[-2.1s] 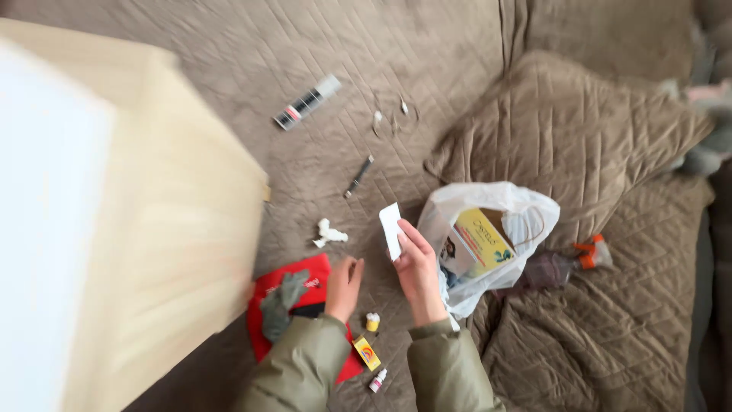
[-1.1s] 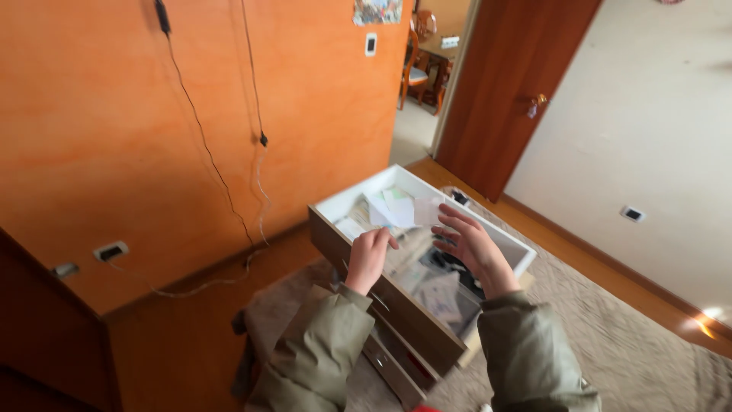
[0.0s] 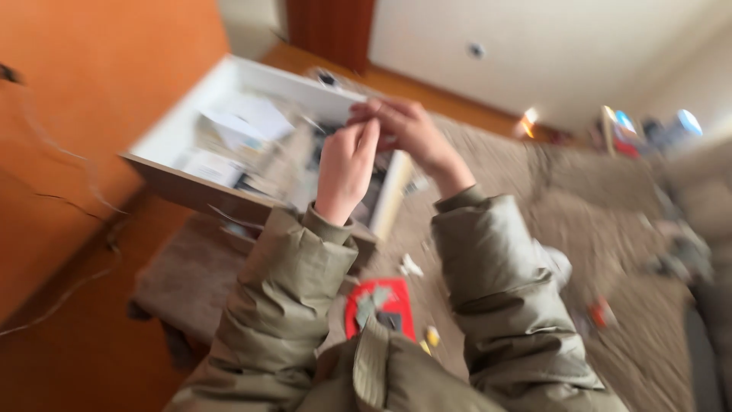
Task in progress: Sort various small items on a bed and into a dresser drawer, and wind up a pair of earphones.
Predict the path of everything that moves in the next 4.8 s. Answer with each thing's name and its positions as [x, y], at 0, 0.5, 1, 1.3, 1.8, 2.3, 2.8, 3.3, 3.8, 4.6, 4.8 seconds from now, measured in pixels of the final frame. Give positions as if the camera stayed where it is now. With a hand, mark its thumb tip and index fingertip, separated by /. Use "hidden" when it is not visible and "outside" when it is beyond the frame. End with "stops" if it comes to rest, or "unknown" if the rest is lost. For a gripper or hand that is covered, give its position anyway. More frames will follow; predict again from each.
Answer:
grey-green glove: [371, 304] [371, 304] [371, 304] [371, 304] [380, 295] [381, 286] [381, 296] stops
left hand: [375, 120]/[382, 134] [493, 276]/[488, 292] [439, 314]/[444, 322] [395, 307]/[398, 312] [375, 318]/[363, 307] [381, 305]/[372, 298] [405, 294]/[401, 290] [430, 278]/[430, 273] [444, 233]/[440, 220] [361, 146]/[346, 123] [371, 149]/[358, 131]
right hand: [376, 105]/[355, 111] [535, 263]/[519, 256] [481, 306]/[471, 303] [458, 330]/[456, 327] [427, 323]/[427, 317] [420, 320]/[418, 314] [427, 316]/[424, 312] [433, 280]/[429, 278] [441, 229]/[439, 228] [380, 128]/[380, 121] [390, 126]/[386, 120]

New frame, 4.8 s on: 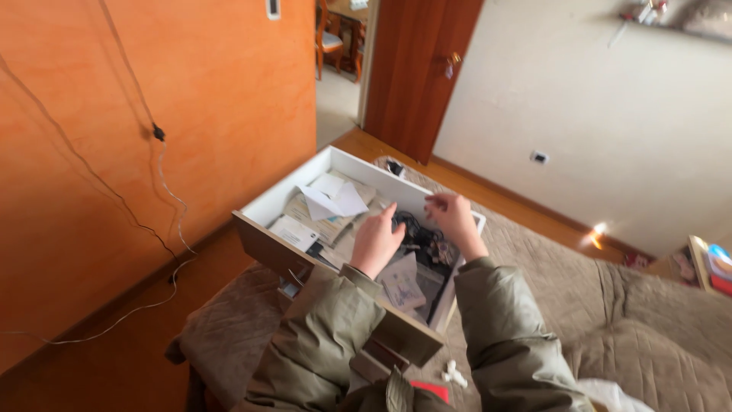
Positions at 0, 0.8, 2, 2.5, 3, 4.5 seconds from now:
beige cable with white plugs: [519, 297] [519, 297] [519, 297] [519, 297] [506, 310] outside
left hand: [404, 226]/[394, 206] outside outside/[426, 405] outside outside outside
right hand: [430, 207]/[426, 199] [536, 393]/[530, 386] [486, 356]/[492, 335] [485, 348]/[481, 337] [475, 367]/[480, 352] outside

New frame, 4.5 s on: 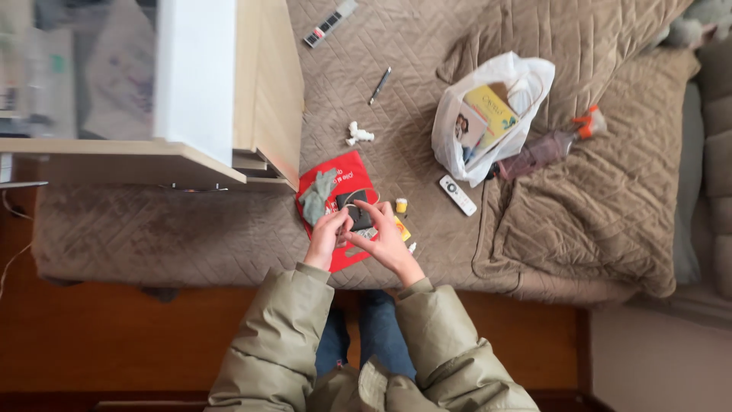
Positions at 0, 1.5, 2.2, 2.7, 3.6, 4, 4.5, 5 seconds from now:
beige cable with white plugs: [358, 208] outside outside outside outside outside outside outside
left hand: [341, 206]/[344, 226] outside outside outside outside outside outside outside
right hand: [349, 236]/[357, 200] outside outside outside outside outside outside outside

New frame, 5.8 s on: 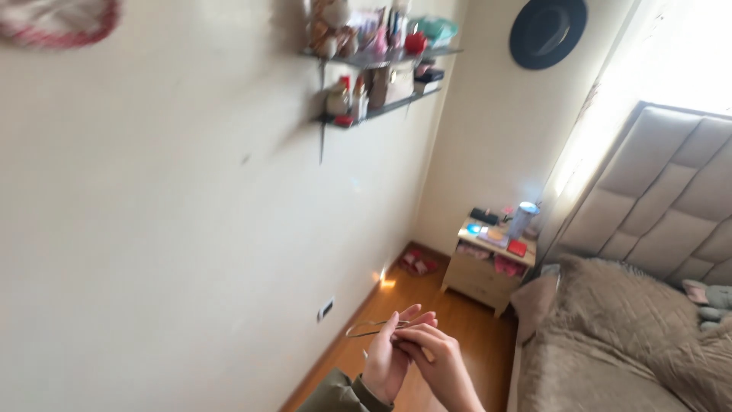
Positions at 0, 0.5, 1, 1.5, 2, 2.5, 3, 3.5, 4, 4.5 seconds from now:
beige cable with white plugs: [375, 328] [421, 211] [383, 150] [376, 160] [387, 183] [400, 170] [392, 161] [397, 166] [432, 187] [468, 201]
left hand: [392, 312]/[418, 307] [416, 188]/[439, 184] [390, 138]/[407, 133] [379, 145]/[395, 142] [396, 171]/[408, 174] [405, 161]/[416, 163] [401, 149]/[410, 148] [407, 154]/[415, 155] [449, 181]/[454, 183] [493, 202]/[495, 202]
right hand: [405, 348]/[398, 334] [454, 188]/[454, 178] [406, 75]/[407, 69] [375, 81]/[371, 78] [409, 97]/[404, 92] [401, 124]/[396, 121] [387, 136]/[386, 134] [401, 130]/[399, 124] [459, 180]/[457, 175] [498, 205]/[502, 199]

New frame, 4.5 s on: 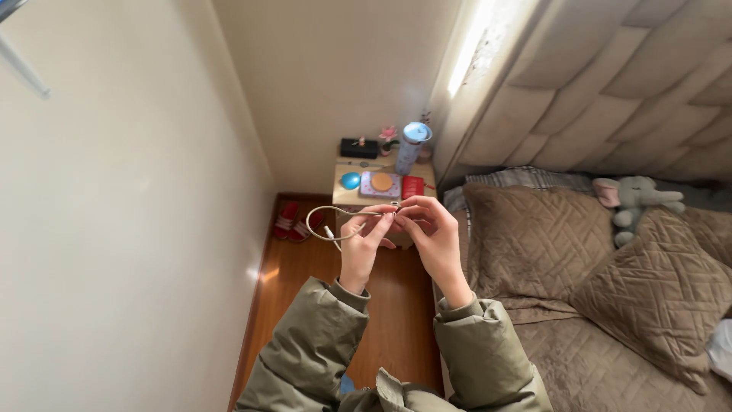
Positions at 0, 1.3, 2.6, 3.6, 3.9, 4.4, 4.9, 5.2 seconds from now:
beige cable with white plugs: [343, 223] [366, 202] [406, 213] [401, 226] [389, 233] [383, 220] [392, 217] [391, 212]
left hand: [390, 216]/[394, 210] [400, 227]/[396, 225] [367, 219]/[373, 219] [400, 231]/[406, 233] [379, 215]/[385, 218] [379, 210]/[387, 211] [395, 221]/[408, 219] [381, 214]/[393, 210]
right hand: [400, 219]/[405, 205] [416, 213]/[410, 196] [451, 206]/[440, 204] [404, 232]/[393, 223] [394, 241]/[398, 237] [387, 233]/[392, 242] [403, 210]/[394, 229] [391, 222]/[398, 228]

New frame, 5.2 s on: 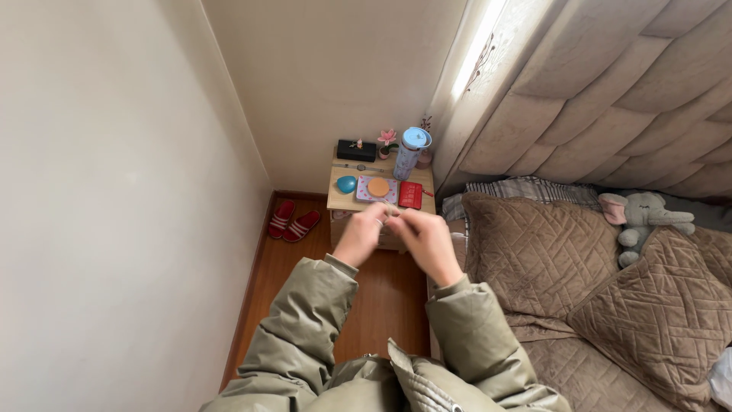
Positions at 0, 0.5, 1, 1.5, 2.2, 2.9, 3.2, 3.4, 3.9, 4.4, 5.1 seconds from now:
beige cable with white plugs: [389, 213] [385, 216] [387, 214] [399, 213] [379, 209] [389, 222] [394, 220] [398, 216] [394, 222] [394, 220] [374, 212]
left hand: [379, 214]/[392, 210] [376, 215]/[390, 209] [385, 214]/[399, 204] [391, 234]/[410, 211] [370, 216]/[384, 204] [376, 218]/[384, 203] [377, 218]/[378, 189] [397, 233]/[385, 201] [399, 240]/[392, 200] [395, 230]/[394, 223] [380, 215]/[387, 217]
right hand: [389, 224]/[396, 229] [390, 231]/[396, 237] [394, 231]/[392, 233] [410, 242]/[396, 230] [411, 214]/[402, 213] [400, 227]/[394, 219] [407, 224]/[402, 218] [408, 222]/[402, 216] [399, 232]/[393, 224] [398, 230]/[402, 223] [387, 230]/[386, 220]

